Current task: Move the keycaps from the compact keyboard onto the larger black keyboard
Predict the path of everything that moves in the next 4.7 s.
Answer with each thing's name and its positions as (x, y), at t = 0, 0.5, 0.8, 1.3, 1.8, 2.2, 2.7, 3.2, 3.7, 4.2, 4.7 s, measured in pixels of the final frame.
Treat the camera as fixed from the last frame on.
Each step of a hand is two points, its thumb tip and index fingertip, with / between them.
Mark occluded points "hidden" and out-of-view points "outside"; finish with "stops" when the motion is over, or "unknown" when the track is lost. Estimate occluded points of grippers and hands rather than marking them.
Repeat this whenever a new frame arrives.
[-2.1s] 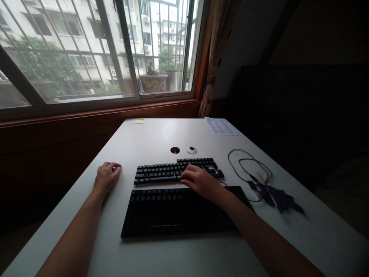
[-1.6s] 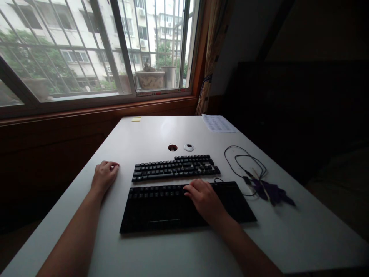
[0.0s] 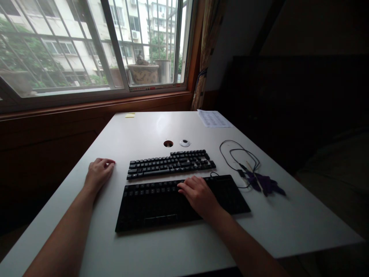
right hand: (181, 190)/(179, 187) (182, 190)/(179, 184) (182, 191)/(177, 189) (181, 193)/(178, 191) (182, 192)/(178, 190) (182, 191)/(180, 192) (182, 192)/(180, 191) (199, 178)/(193, 175) (184, 163)/(180, 160) (177, 156)/(174, 152) (171, 156)/(167, 153)

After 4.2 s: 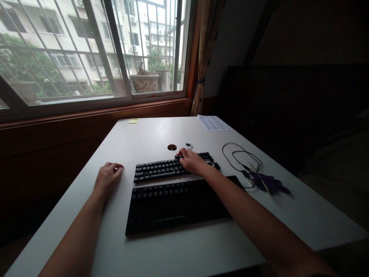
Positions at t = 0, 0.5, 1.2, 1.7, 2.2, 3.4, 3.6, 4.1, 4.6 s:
black keycap: (176, 157) (170, 157) (171, 158) (170, 154) (192, 184) stops
right hand: (182, 159)/(178, 155) (175, 159)/(172, 156) (170, 157)/(170, 157) (171, 154)/(170, 154) (195, 186)/(192, 185) (194, 189)/(190, 186) (197, 183)/(192, 175) (191, 186)/(190, 181) (191, 186)/(190, 183)

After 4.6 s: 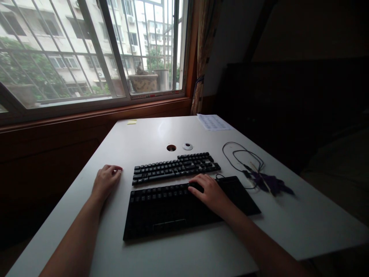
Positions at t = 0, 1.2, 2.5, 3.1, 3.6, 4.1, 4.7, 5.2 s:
right hand: (190, 188)/(190, 184) (193, 188)/(189, 180) (194, 187)/(190, 179) (191, 163)/(184, 157) (183, 158)/(178, 156) (181, 157)/(177, 156) (181, 154)/(178, 151) (178, 156)/(174, 153)

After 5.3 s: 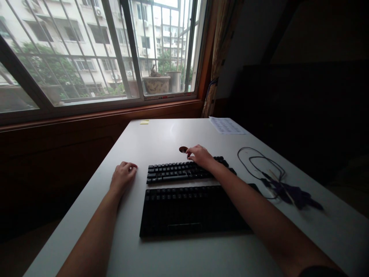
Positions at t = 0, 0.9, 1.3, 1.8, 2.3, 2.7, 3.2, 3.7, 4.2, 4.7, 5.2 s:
black keycap: (189, 156) (211, 190) stops
right hand: (189, 158)/(186, 155) (215, 195)/(213, 193) (214, 196)/(212, 195) (215, 195)/(210, 194) (215, 197)/(211, 197) (217, 197)/(210, 195) (216, 199)/(210, 197) (217, 199)/(210, 196) (217, 198)/(211, 196) (217, 198)/(211, 195) (224, 191)/(218, 188)

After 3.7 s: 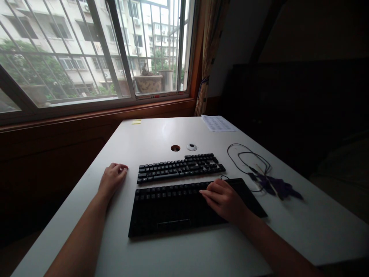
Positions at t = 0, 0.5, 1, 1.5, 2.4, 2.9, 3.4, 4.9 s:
black keycap: (186, 157) (186, 157) (186, 157) (186, 157) (186, 157) (185, 157) (183, 156) (206, 186)
right hand: (206, 195)/(200, 192) (206, 194)/(200, 192) (206, 194)/(201, 192) (212, 187)/(207, 184) (195, 158)/(190, 154) (192, 159)/(187, 156) (187, 153)/(183, 150) (212, 188)/(208, 185)

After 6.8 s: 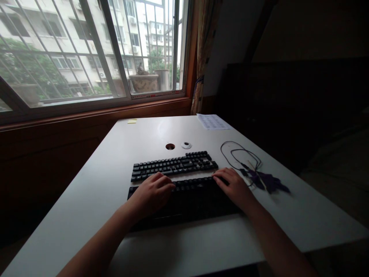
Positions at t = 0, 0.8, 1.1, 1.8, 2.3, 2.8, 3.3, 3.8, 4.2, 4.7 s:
large black keyboard: (187, 201) (185, 203) (182, 206) stops
left hand: (169, 192)/(176, 189) (170, 197)/(181, 191) (179, 202)/(189, 191) (186, 204)/(194, 191) (186, 204)/(194, 191) (187, 204)/(194, 191) (186, 203)/(194, 191) (187, 204)/(194, 192) (186, 204)/(191, 188) (186, 204)/(191, 188)
right hand: (217, 178)/(213, 178) (213, 181)/(210, 180) (209, 182)/(205, 180) (200, 186)/(199, 182) (199, 187)/(199, 183) (199, 186)/(200, 183) (199, 186)/(199, 183) (198, 187)/(199, 183) (200, 186)/(199, 181) (200, 187)/(199, 179)

